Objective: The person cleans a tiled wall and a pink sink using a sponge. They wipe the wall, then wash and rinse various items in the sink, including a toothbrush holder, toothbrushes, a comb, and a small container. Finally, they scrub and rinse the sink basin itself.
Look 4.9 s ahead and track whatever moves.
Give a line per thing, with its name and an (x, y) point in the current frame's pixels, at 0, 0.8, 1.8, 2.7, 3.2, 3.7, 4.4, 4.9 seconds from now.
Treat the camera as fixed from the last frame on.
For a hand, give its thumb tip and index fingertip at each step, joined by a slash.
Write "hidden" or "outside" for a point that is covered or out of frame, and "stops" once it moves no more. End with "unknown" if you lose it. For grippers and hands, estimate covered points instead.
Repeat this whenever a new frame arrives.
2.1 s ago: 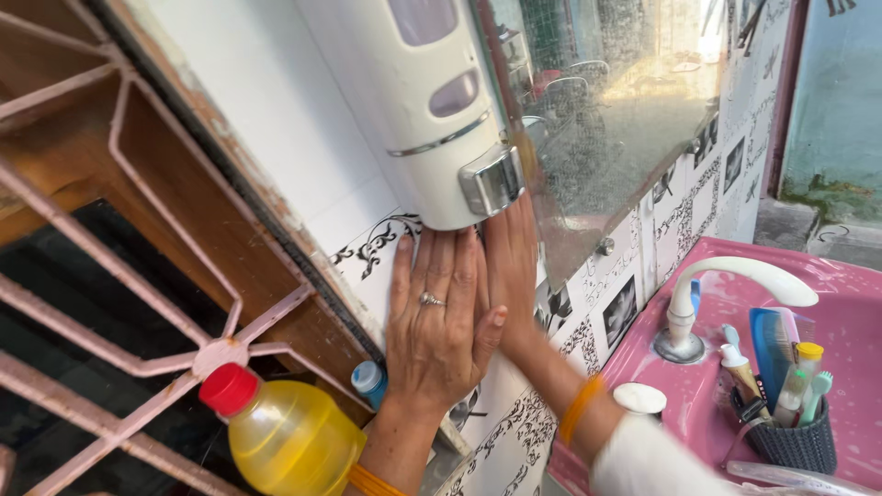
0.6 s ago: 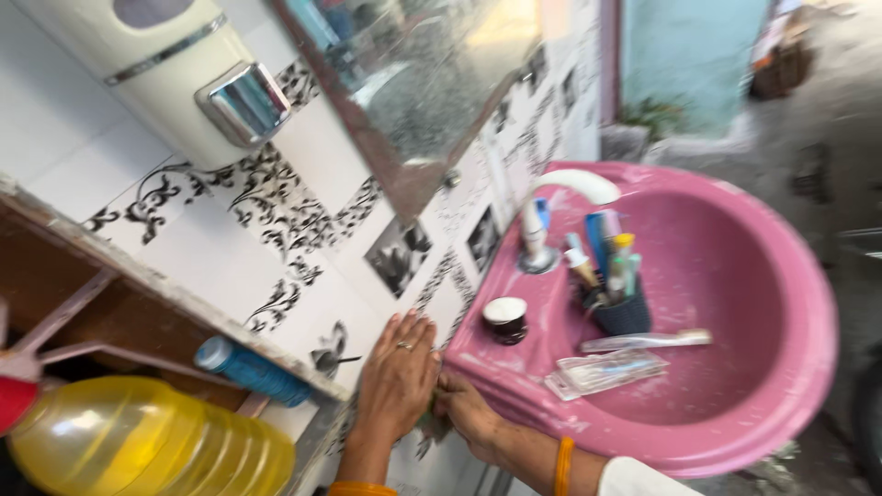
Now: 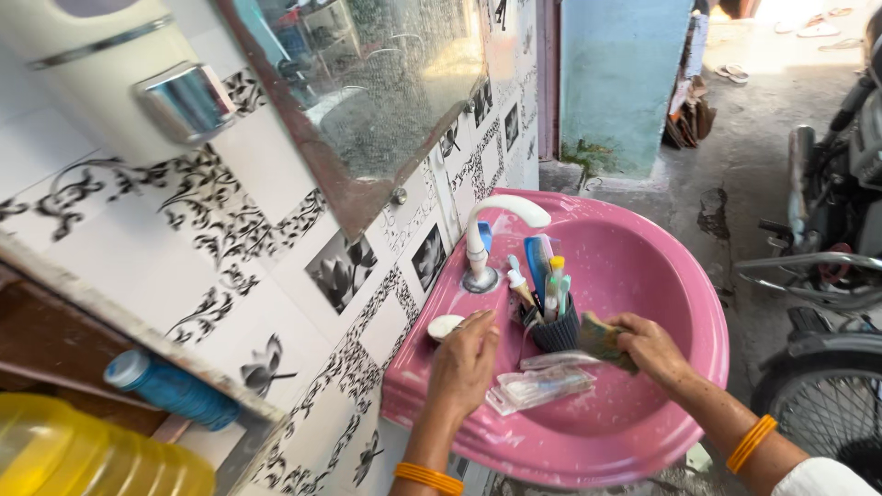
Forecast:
yellow-green scrub sponge: (604, 340) (612, 298) stops
dark grey toothbrush holder: (553, 328) (553, 328) (553, 328) (553, 328) (553, 328) (572, 313) (578, 321) (578, 328)
bunch of blue, pink and white combs: (539, 265) (539, 265) (539, 265) (539, 265) (539, 265) (553, 265) (550, 284) (545, 273)
mint green toothbrush: (564, 293) (564, 293) hidden hidden hidden hidden hidden (578, 269)
gold tube with white cap: (521, 289) (521, 289) hidden hidden hidden hidden (551, 305) (551, 299)
left hand: (493, 328)/(491, 313) (523, 255)/(521, 249) (521, 251)/(516, 246) (531, 244)/(522, 242) (543, 259)/(534, 272) (592, 275)/(533, 250) (585, 293)/(557, 287) (566, 280)/(541, 273)
right hand: (621, 342)/(604, 329) (544, 215)/(531, 201) (510, 230)/(495, 221) (541, 233)/(538, 208) (553, 249)/(548, 239) (555, 252)/(547, 257) (553, 265)/(543, 270) (564, 294)/(576, 249)

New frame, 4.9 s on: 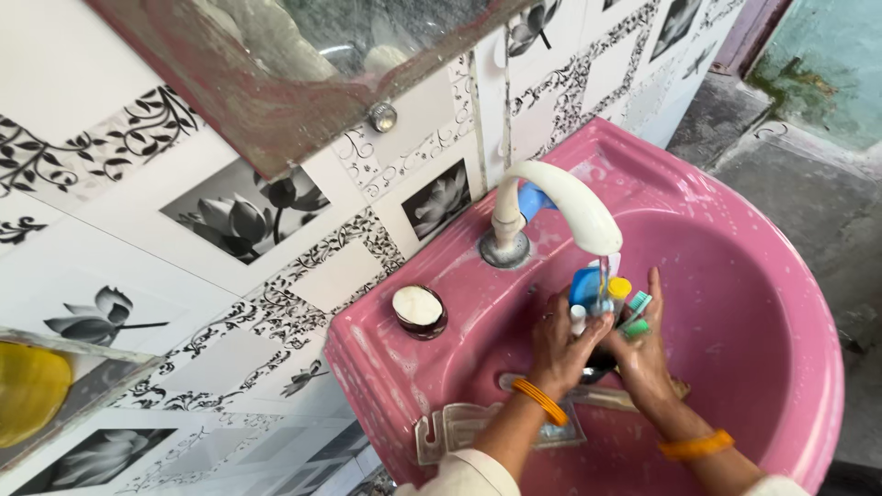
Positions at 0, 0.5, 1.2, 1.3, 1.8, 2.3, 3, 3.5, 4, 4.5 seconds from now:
dark grey toothbrush holder: (595, 361) (598, 379) (610, 373) (609, 366) (609, 347) (582, 369) (603, 315) (577, 364) (571, 296) (594, 328)
bunch of blue, pink and white combs: (588, 285) (609, 270) (606, 277) (611, 274) (642, 252) hidden hidden hidden hidden (628, 426)
mint green toothbrush: (635, 309) (633, 279) hidden hidden hidden hidden hidden (661, 300) stops
clear tube with yellow cap: (617, 296) (647, 281) hidden hidden hidden hidden hidden hidden hidden (628, 407)
gold tube with white cap: (577, 320) (619, 294) hidden hidden hidden hidden hidden hidden hidden hidden
left hand: (608, 318)/(582, 284) (621, 340)/(596, 276) (637, 297)/(597, 280) (642, 295)/(608, 276) (668, 323)/(615, 241) (589, 293)/(588, 295) (587, 261)/(587, 272) (551, 283)/(554, 284) (548, 267)/(521, 245) (527, 297)/(536, 294)
right hand: (596, 326)/(654, 273) (631, 292)/(610, 299) (642, 305)/(619, 307) (644, 297)/(618, 301) (657, 285)/(624, 278) (633, 309)/(596, 325) (653, 296)/(619, 300) (623, 319)/(595, 329) (614, 299)/(585, 297) (605, 367)/(590, 341)

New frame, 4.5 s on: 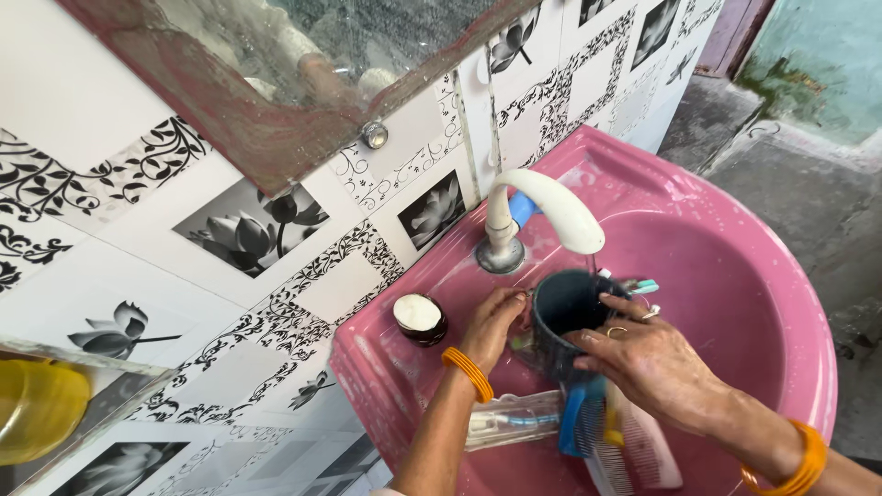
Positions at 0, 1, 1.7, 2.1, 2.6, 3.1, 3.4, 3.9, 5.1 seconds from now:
dark grey toothbrush holder: (575, 321) (586, 296) (531, 321) (531, 364) (548, 388) (548, 388) (548, 388) (540, 377) (516, 348)
mint green toothbrush: (641, 288) hidden hidden (562, 313) (581, 303) (577, 320) (584, 340) (541, 341) (519, 335)
left hand: (519, 299)/(527, 296) (533, 281)/(570, 283) (534, 365)/(536, 362) (518, 420)/(523, 409) (587, 309)/(575, 276) (520, 302)/(521, 306) (595, 344)/(583, 326) (545, 361)/(530, 342) (509, 334)/(497, 310)
right hand: (593, 360)/(578, 337) (651, 277)/(626, 269) (612, 309)/(604, 293) (599, 322)/(585, 311) (598, 330)/(583, 315) (618, 320)/(609, 307) (589, 324)/(572, 299) (564, 257)/(559, 234) (596, 326)/(574, 292)

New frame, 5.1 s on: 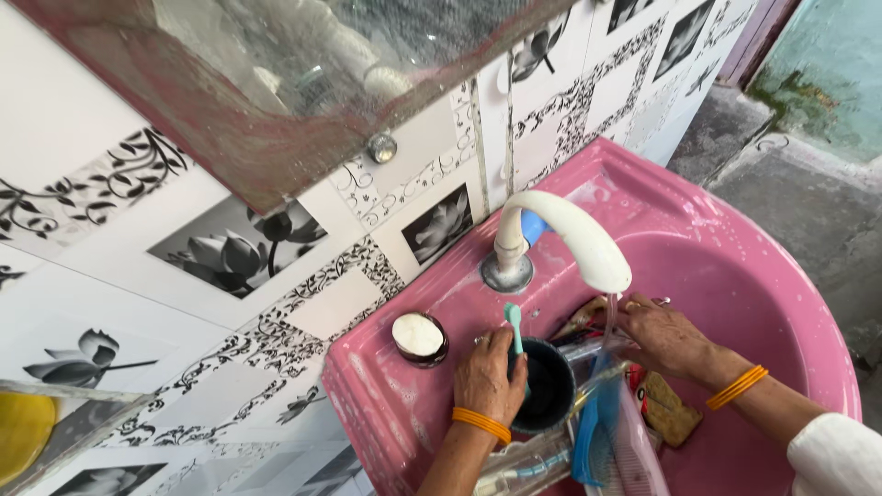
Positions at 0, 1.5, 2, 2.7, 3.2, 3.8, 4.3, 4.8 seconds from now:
dark grey toothbrush holder: (537, 386) (560, 389) (569, 401) (569, 409) (565, 408) (555, 410) (554, 394) (558, 393)
clear tube with green cap: (590, 350) (590, 350) (590, 350) (590, 350) (588, 360) (598, 373) (594, 358) (594, 358)
clear tube with yellow cap: (599, 380) (599, 380) (599, 380) (599, 380) (599, 380) (599, 380) (614, 377) (680, 333)
U-shaped metal tongue cleaner: hidden hidden hidden (782, 309) (762, 330) stops
left hand: (523, 357)/(511, 331) (554, 355)/(533, 350) (554, 360)/(532, 355) (548, 363)/(527, 356) (543, 362)/(522, 356) (534, 369)/(520, 360) (529, 360)/(522, 348) (532, 358)/(522, 347)
right hand: (615, 352)/(593, 314) (607, 312)/(598, 288) (665, 346)/(651, 321) (687, 341)/(659, 317) (625, 353)/(601, 339) (664, 344)/(621, 328) (644, 352)/(620, 339) (660, 361)/(615, 335)

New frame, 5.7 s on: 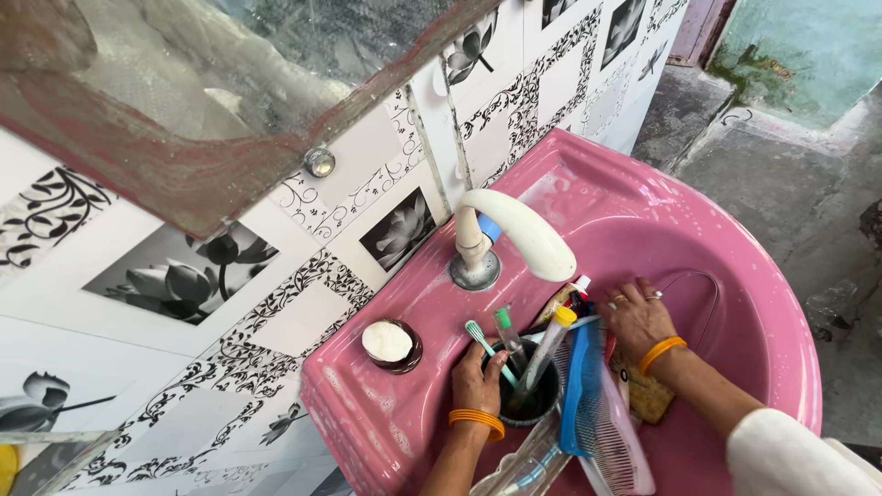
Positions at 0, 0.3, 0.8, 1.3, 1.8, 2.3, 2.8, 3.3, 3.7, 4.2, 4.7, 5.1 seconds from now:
bunch of blue, pink and white combs: (597, 401) (597, 401) (597, 401) (597, 401) (597, 401) (597, 401) (597, 401) (597, 401) (597, 401) (597, 401) (597, 401) (607, 374)
white and blue toothbrush: (582, 322) (577, 323) (679, 282) (558, 367) stops
gold tube with white cap: (560, 300) (560, 300) (560, 300) (560, 300) (558, 295) (559, 289) (540, 313) (510, 354) stops
black razor: (549, 318) (549, 318) (549, 318) (549, 318) (549, 318) (549, 318) (549, 318) (549, 318) (573, 291) (559, 293) (543, 386) (543, 386)
left hand: (504, 351)/(496, 341) (509, 346)/(499, 337) (513, 340)/(502, 330) (513, 340)/(501, 334) (511, 342)/(500, 333) (509, 342)/(500, 333) (496, 328)/(503, 336) (494, 336)/(503, 336) (487, 340)/(499, 333) stops
right hand: (618, 321)/(598, 297) (631, 307)/(617, 294) (697, 236)/(700, 232) (577, 319)/(556, 307) (559, 285)/(585, 268) (593, 267)/(599, 264) (580, 283)/(583, 269) (599, 270)/(588, 264) (572, 310)/(586, 282) (588, 267)/(587, 254) (604, 293)/(602, 289) (583, 361)/(600, 305)

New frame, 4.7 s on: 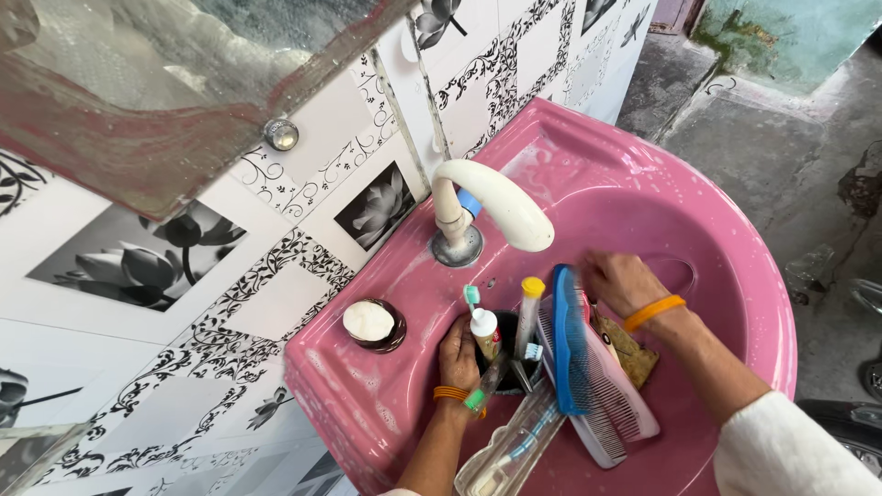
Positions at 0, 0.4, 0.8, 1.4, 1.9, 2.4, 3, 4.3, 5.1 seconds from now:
dark grey toothbrush holder: (507, 355) (510, 356) (511, 352) (515, 351) (509, 352) (505, 351) (525, 365) (518, 359) (515, 349)
bunch of blue, pink and white combs: (586, 361) (585, 356) (613, 331) (581, 338) (606, 294) (595, 252) (519, 307) (482, 298) (482, 298)
maroon and white handled brush: hidden hidden hidden hidden (633, 397) hidden hidden (617, 290) (528, 328)
right hand: (587, 273)/(585, 269) (568, 342)/(584, 285) (608, 312)/(607, 300) (566, 351)/(582, 311) (588, 297)/(609, 270) (566, 274)/(601, 232) (535, 341)/(530, 297) (624, 274)/(631, 239) (577, 328)/(571, 318)

